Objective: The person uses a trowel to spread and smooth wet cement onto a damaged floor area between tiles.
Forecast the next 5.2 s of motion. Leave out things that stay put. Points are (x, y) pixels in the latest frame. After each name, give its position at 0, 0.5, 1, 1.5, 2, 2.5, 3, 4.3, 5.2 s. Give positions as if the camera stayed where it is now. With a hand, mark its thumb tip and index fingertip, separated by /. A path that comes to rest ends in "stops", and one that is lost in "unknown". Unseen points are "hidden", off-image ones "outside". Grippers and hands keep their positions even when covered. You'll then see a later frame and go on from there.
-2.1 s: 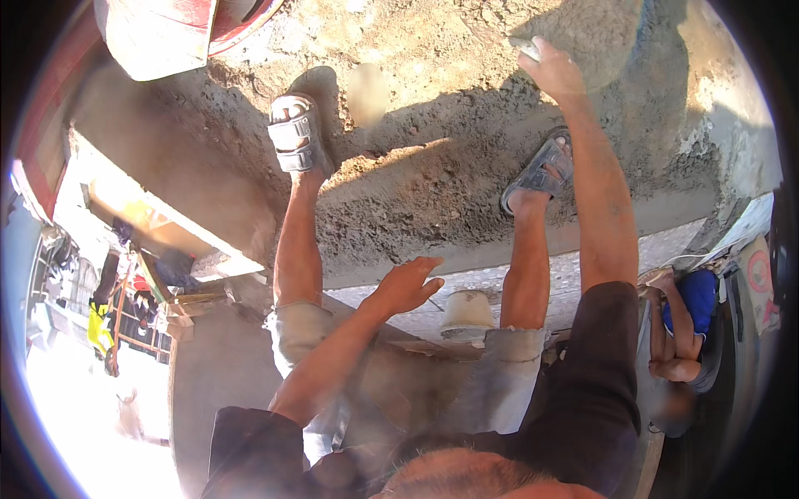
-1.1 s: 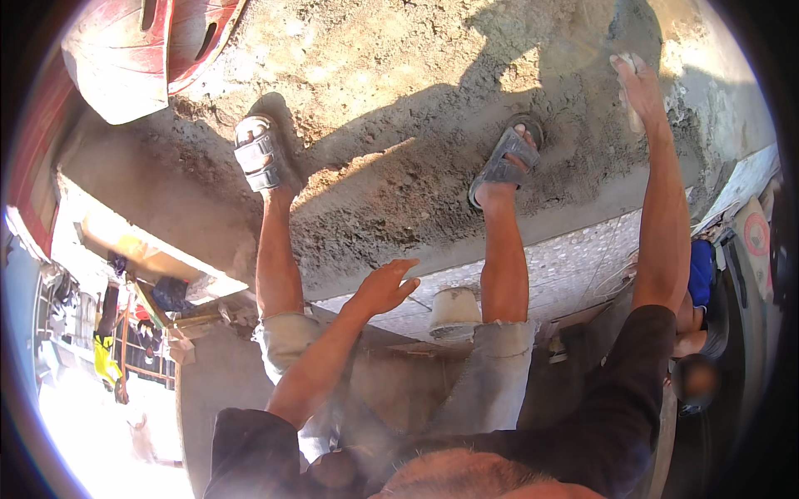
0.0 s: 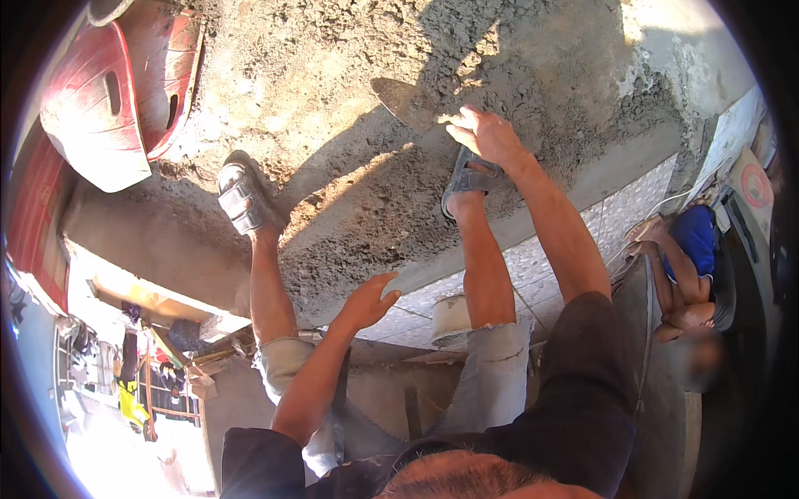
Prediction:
steel trowel with wooden handle: (418, 110) (498, 67) (547, 42) (372, 75) (425, 89) (438, 71) (423, 119) (486, 88) (474, 73)
left hand: (397, 293)/(393, 274) (401, 290)/(396, 272) (404, 291)/(400, 271) (398, 295)/(395, 274) (389, 302)/(386, 280) (362, 298)/(361, 272) (322, 291)/(325, 251) (222, 297)/(204, 251) (246, 313)/(241, 267)
right hand: (457, 126)/(469, 104) (504, 85)/(518, 80) (543, 35)/(551, 38) (395, 109)/(408, 97) (420, 88)/(431, 89) (432, 98)/(450, 91) (431, 156)/(449, 153) (490, 94)/(479, 97) (470, 94)/(469, 98)

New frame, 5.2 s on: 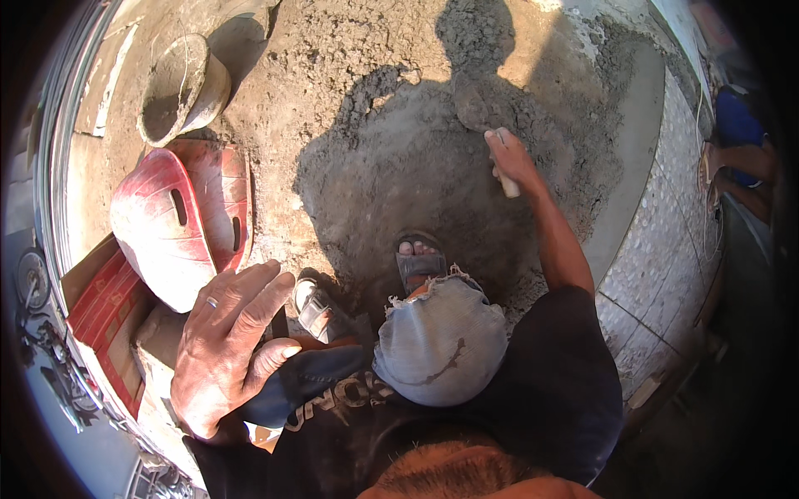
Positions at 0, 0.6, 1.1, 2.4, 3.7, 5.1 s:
steel trowel with wooden handle: (478, 120) (462, 138) (534, 153) (516, 171) (490, 214) (484, 120)
left hand: (298, 353)/(284, 278) (285, 364)/(270, 298) stops
right hand: (485, 137)/(490, 145) (457, 141)/(457, 152) (525, 164)/(533, 169) (514, 180)/(524, 186) (487, 230)/(494, 231) (486, 129)/(498, 132)

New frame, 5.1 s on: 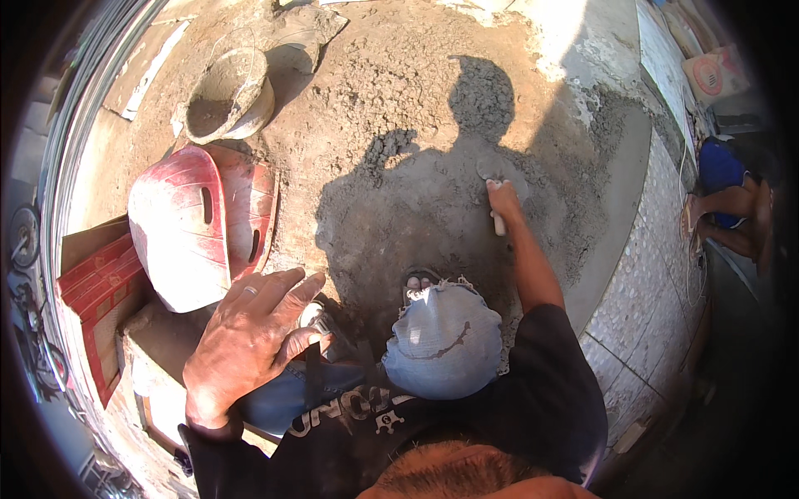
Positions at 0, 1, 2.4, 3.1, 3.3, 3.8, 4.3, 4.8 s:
steel trowel with wooden handle: (488, 176) (444, 134) (359, 136) (390, 86) (304, 163) (334, 109) (391, 60) (425, 108)
left hand: (314, 336)/(321, 276) (317, 353)/(316, 290) (284, 387)/(265, 330) unknown
right hand: (489, 184)/(500, 188) (449, 137)/(461, 136) (376, 138)/(384, 144) (393, 98)/(392, 112) (328, 153)/(341, 147) (354, 108)/(364, 115) (399, 68)/(409, 80) (439, 125)/(453, 120)

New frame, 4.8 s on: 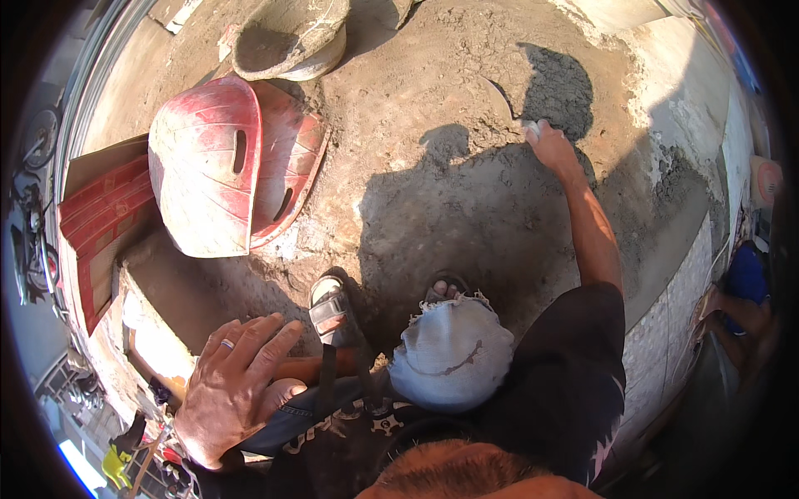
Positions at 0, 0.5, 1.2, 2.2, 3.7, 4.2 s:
steel trowel with wooden handle: (508, 109) (444, 168) (422, 14) (496, 73) (572, 235) (561, 180)
left hand: (296, 390)/(289, 330) (310, 382)/(304, 323) (313, 397)/(301, 337) (318, 401)/(316, 336) (334, 378)/(336, 311) (329, 371)/(329, 305)
right hand: (518, 133)/(532, 131) (486, 175)/(500, 173) (442, 7)/(447, 3) (512, 98)/(520, 100) (569, 249)/(575, 252) (555, 187)/(556, 191)

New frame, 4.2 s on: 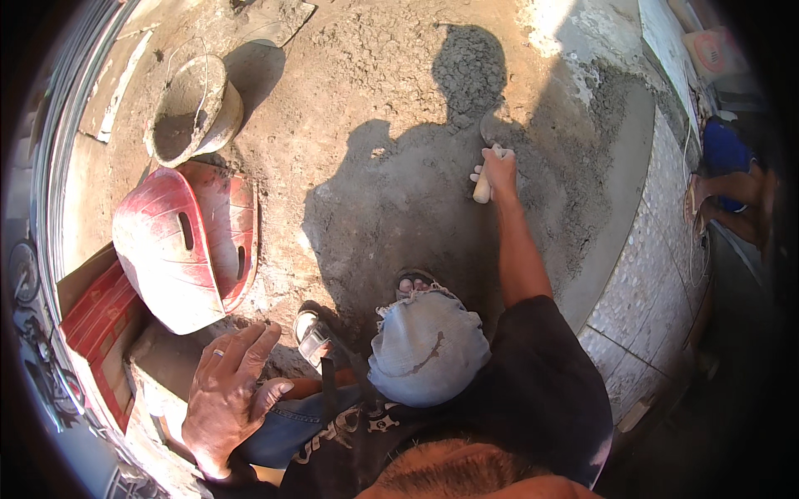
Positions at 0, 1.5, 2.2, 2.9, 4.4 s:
steel trowel with wooden handle: (493, 140) (556, 106) (561, 369) (683, 275) (605, 160)
left hand: (293, 387)/(273, 329) (298, 335)/(291, 282) (380, 424)/(376, 397) (190, 160)/(196, 194) (591, 106)/(565, 99)
right hand: (488, 149)/(493, 152) (508, 139)/(524, 141) (553, 391)/(556, 391) (686, 306)/(672, 311) (615, 179)/(616, 177)

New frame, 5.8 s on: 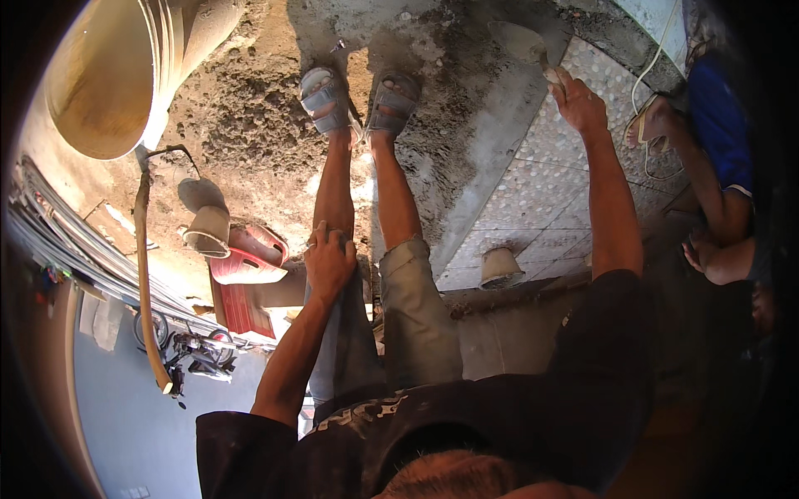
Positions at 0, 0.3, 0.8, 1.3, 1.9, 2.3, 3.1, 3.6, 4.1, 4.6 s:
steel trowel with wooden handle: (531, 52) (594, 56) (594, 49) (475, 108) (422, 93) (345, 104) (309, 139) (332, 140) (511, 94) (544, 30)
left hand: (348, 244)/(337, 233) (347, 246)/(337, 234) (343, 243)/(333, 232) (345, 242)/(336, 231) (348, 251)/(343, 234) (329, 282)/(322, 274) (302, 286)/(294, 280) (278, 278)/(272, 267) (262, 201)/(249, 174) (200, 165)/(190, 146)
right hand: (559, 82)/(565, 67) (595, 85)/(604, 78) (602, 78)/(611, 69) (469, 138)/(480, 133) (439, 130)/(447, 111) (370, 131)/(377, 107) (320, 154)/(327, 137) (338, 179)/(348, 156) (472, 115)/(476, 103) outside/(509, 21)

